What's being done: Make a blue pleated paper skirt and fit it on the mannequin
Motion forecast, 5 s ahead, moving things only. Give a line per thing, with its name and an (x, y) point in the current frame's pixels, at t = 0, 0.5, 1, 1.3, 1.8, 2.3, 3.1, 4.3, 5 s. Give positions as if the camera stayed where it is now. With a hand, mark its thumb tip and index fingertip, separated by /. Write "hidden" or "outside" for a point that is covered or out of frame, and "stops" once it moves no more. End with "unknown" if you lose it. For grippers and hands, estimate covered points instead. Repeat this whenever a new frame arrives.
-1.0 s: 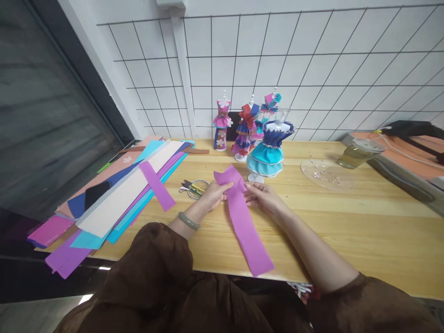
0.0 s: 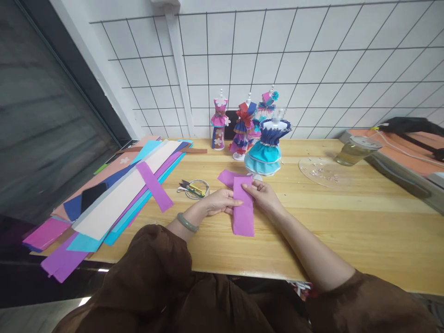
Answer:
wide magenta crepe paper strip: (243, 203) (231, 190) (233, 191) (233, 193) (231, 186) (230, 185) (226, 202) (241, 222) (243, 221)
left hand: (244, 203)/(247, 203) (230, 181)/(232, 176) (233, 184)/(235, 179) (233, 184)/(235, 181) (231, 182)/(232, 173) (231, 183)/(231, 172) (231, 183)/(235, 178) (229, 180)/(235, 177) (225, 175)/(230, 174)
right hand: (244, 186)/(240, 183) (240, 195)/(235, 177) (236, 202)/(232, 198) (235, 206)/(229, 194) (234, 206)/(228, 203) (232, 207)/(237, 215) (231, 220)/(236, 233) (234, 199)/(234, 196) (233, 196)/(232, 197)

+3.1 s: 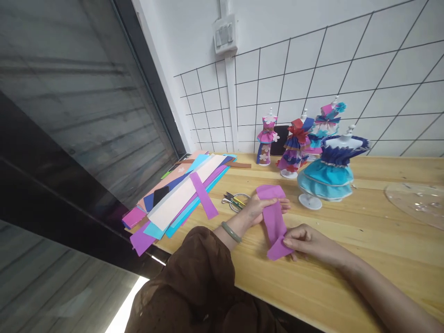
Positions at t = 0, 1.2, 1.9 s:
wide magenta crepe paper strip: (274, 221) (293, 248) (296, 248)
left hand: (280, 201)/(285, 197) (278, 197)/(285, 195) (274, 192)/(278, 191)
right hand: (281, 242)/(286, 259) (284, 219)/(284, 216) (283, 216)/(281, 216)

